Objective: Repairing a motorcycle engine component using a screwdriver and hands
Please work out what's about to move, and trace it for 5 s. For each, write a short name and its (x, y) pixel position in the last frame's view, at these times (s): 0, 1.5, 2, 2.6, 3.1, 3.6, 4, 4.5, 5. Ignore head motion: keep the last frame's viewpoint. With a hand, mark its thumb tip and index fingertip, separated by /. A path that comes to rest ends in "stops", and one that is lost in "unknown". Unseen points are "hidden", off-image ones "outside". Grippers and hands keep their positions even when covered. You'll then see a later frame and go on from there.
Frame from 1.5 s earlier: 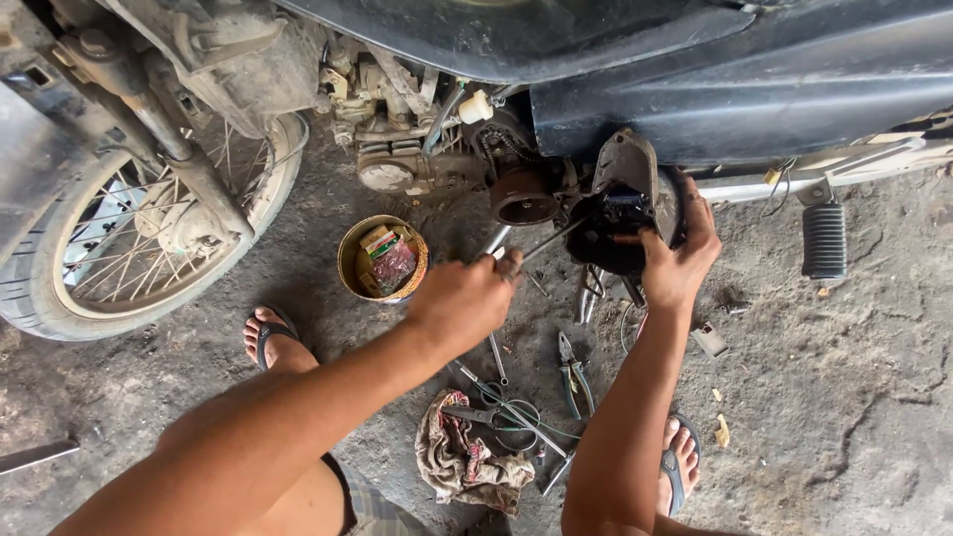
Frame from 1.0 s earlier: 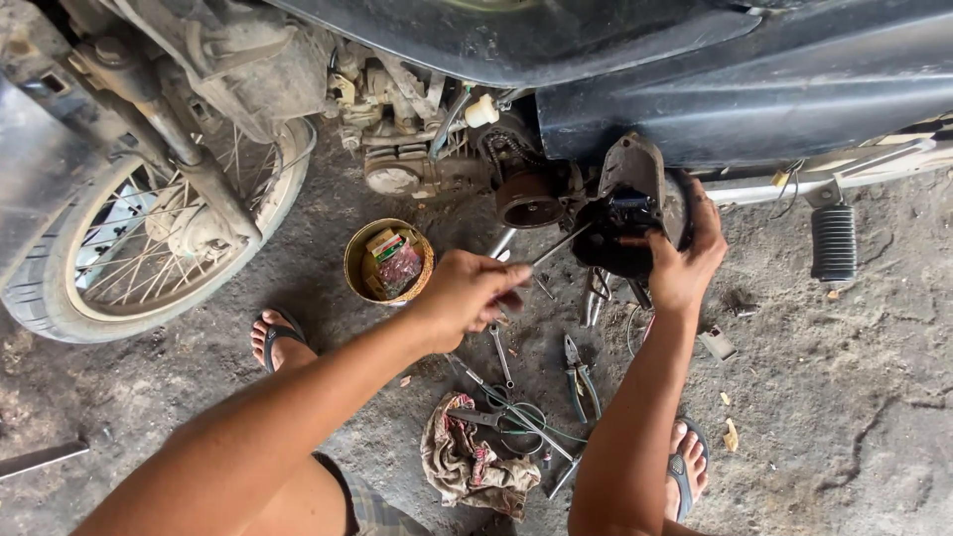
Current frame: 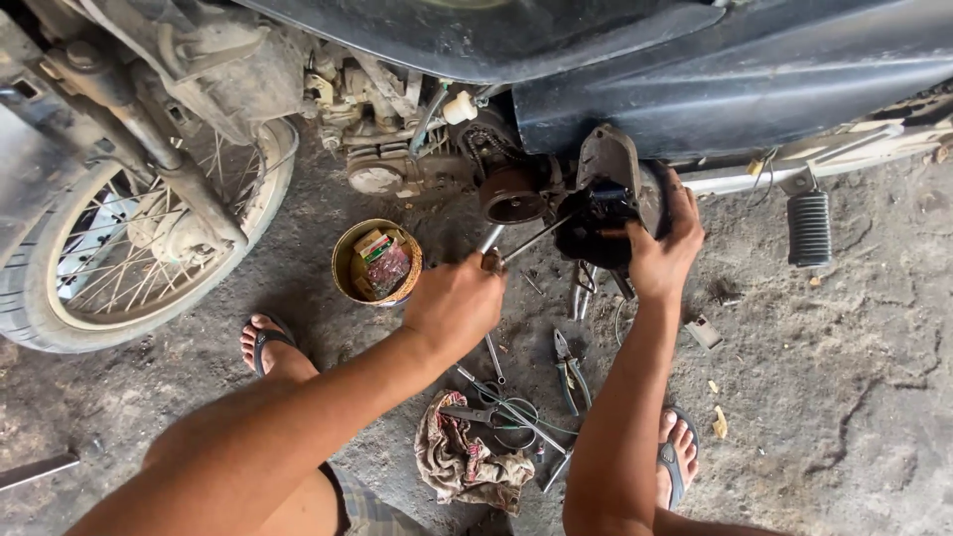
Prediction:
left hand: (494, 282)/(491, 271) (511, 268)/(513, 246) (491, 287)/(484, 280) (492, 291)/(491, 277) (494, 273)/(497, 260) (496, 276)/(499, 258) (497, 269)/(501, 251) (505, 284)/(505, 263) (484, 256)/(502, 276)
right hand: (626, 227)/(648, 163) (635, 228)/(653, 161) (628, 226)/(648, 160) (623, 231)/(642, 162) (631, 232)/(649, 164) (611, 213)/(701, 173) (574, 229)/(569, 226) (567, 224)/(587, 208) (584, 225)/(590, 218)

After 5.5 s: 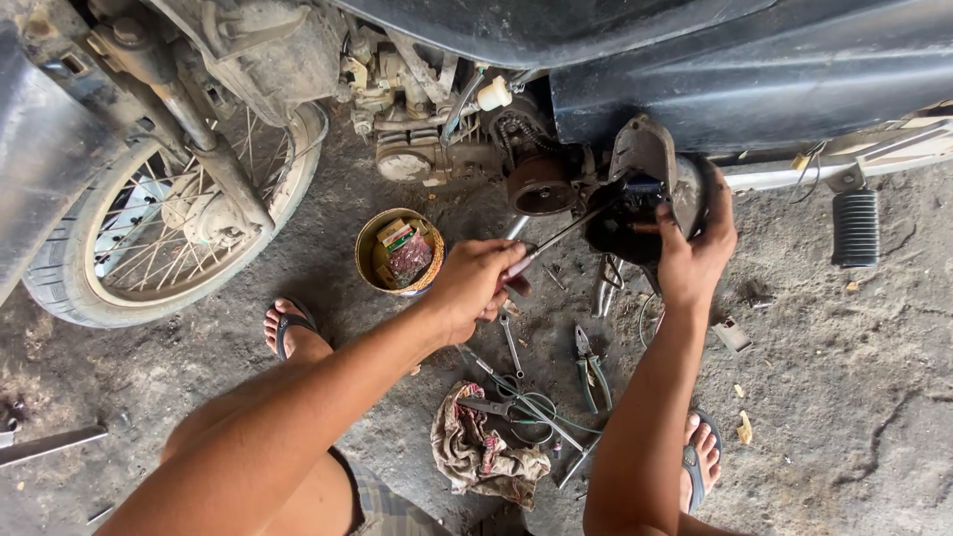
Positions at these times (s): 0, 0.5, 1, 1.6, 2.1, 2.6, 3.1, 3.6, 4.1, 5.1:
left hand: (519, 246)/(527, 259) (523, 265)/(513, 256) (531, 265)/(530, 258) (532, 268)/(530, 261) (534, 255)/(531, 269) (530, 256)/(527, 267) (528, 265)/(530, 239) (532, 274)/(537, 246) (539, 277)/(541, 261) (531, 271)/(537, 259)
right hand: (660, 203)/(696, 158) (661, 226)/(692, 158) stops

